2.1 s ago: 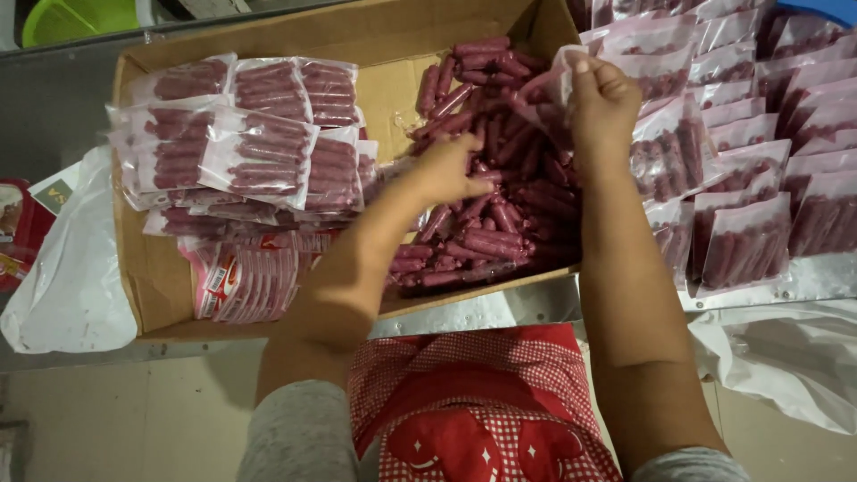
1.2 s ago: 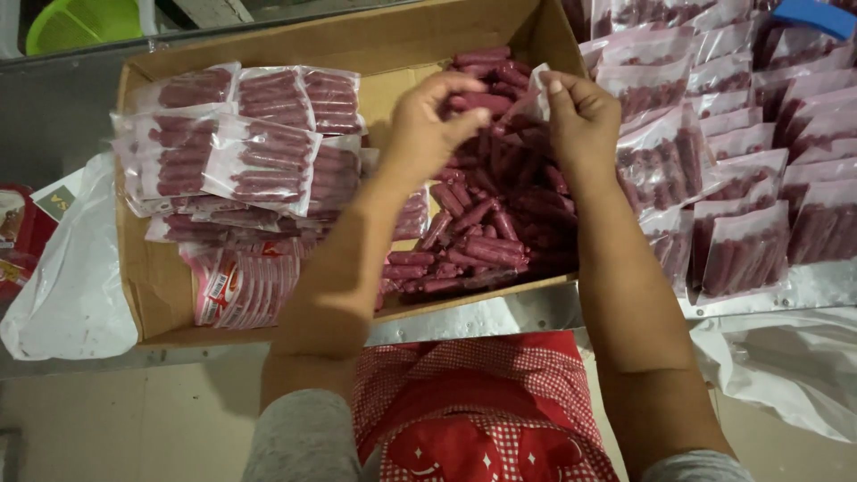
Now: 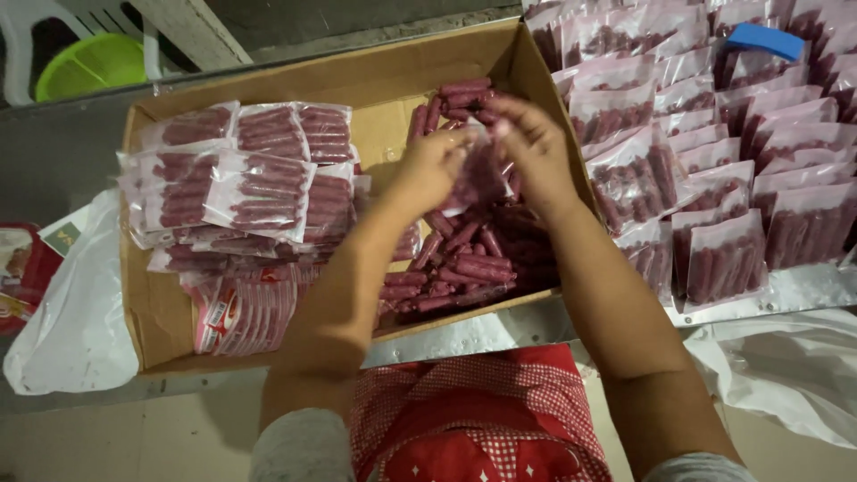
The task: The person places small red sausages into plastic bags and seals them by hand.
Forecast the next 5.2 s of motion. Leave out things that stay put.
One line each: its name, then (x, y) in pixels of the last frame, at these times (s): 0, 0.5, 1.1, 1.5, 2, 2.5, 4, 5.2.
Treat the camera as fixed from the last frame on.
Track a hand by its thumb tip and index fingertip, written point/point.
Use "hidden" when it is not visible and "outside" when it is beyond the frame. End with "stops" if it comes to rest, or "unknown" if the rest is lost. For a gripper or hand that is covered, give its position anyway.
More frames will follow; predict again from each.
clear-backed plastic bag of red sausages: (475, 169) (500, 103) (496, 105) (496, 114) (502, 121) (502, 118) (356, 129) (356, 129)
pink printed plastic bag: hidden (365, 292) (365, 292) (365, 292) (365, 292) (365, 292) (365, 292) (330, 270)
left hand: (463, 156)/(473, 127) (465, 143)/(487, 90) (430, 139)/(432, 106) (412, 131)/(413, 102) (492, 144)/(478, 123) (479, 126)/(476, 119) (316, 128)/(322, 109) (318, 256)/(321, 244)
right hand: (498, 121)/(491, 95) (500, 129)/(496, 87) (498, 155)/(488, 81) (512, 143)/(480, 86) (514, 114)/(490, 99) (528, 94)/(511, 94) (533, 93)/(517, 91) (479, 138)/(476, 123)

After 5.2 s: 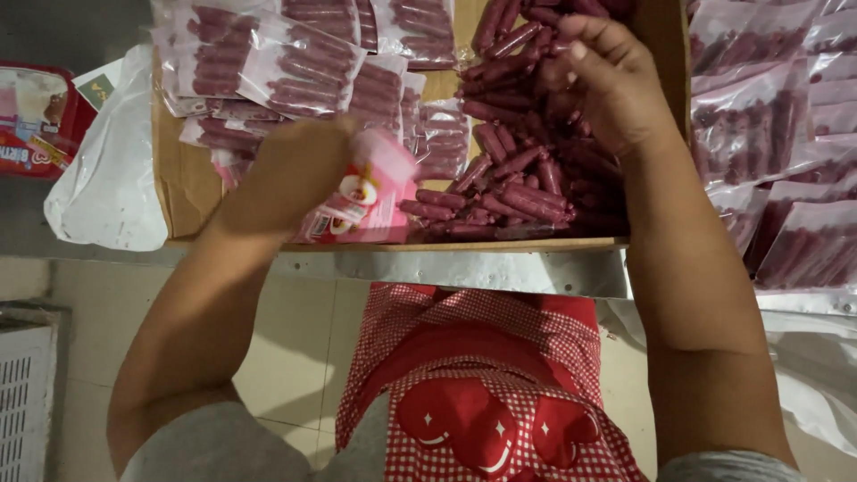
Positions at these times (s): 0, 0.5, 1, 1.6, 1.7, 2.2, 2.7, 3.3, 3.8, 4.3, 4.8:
pink printed plastic bag: (367, 181) (492, 110) (622, 17) (635, 57) (636, 50) (643, 14) (632, 17) (632, 17) (642, 14) (601, 38) (560, 59)
handful of small red sausages: hidden hidden hidden hidden hidden hidden hidden (526, 59) (521, 47) (503, 53) (530, 93)
left hand: (356, 163)/(361, 150) (512, 62)/(481, 76) outside (651, 33)/(636, 24) (648, 17)/(633, 17) (514, 117)/(527, 91) (507, 129)/(526, 68) (514, 95)/(528, 60) (552, 94)/(532, 61) (516, 45)/(519, 33) (544, 88)/(564, 77)
right hand: (570, 49)/(568, 30) (522, 114)/(509, 104) (626, 12)/(631, 6) (671, 4)/(655, 23) outside/(654, 31) outside outside outside outside (635, 14)/outside (572, 40)/(565, 18)

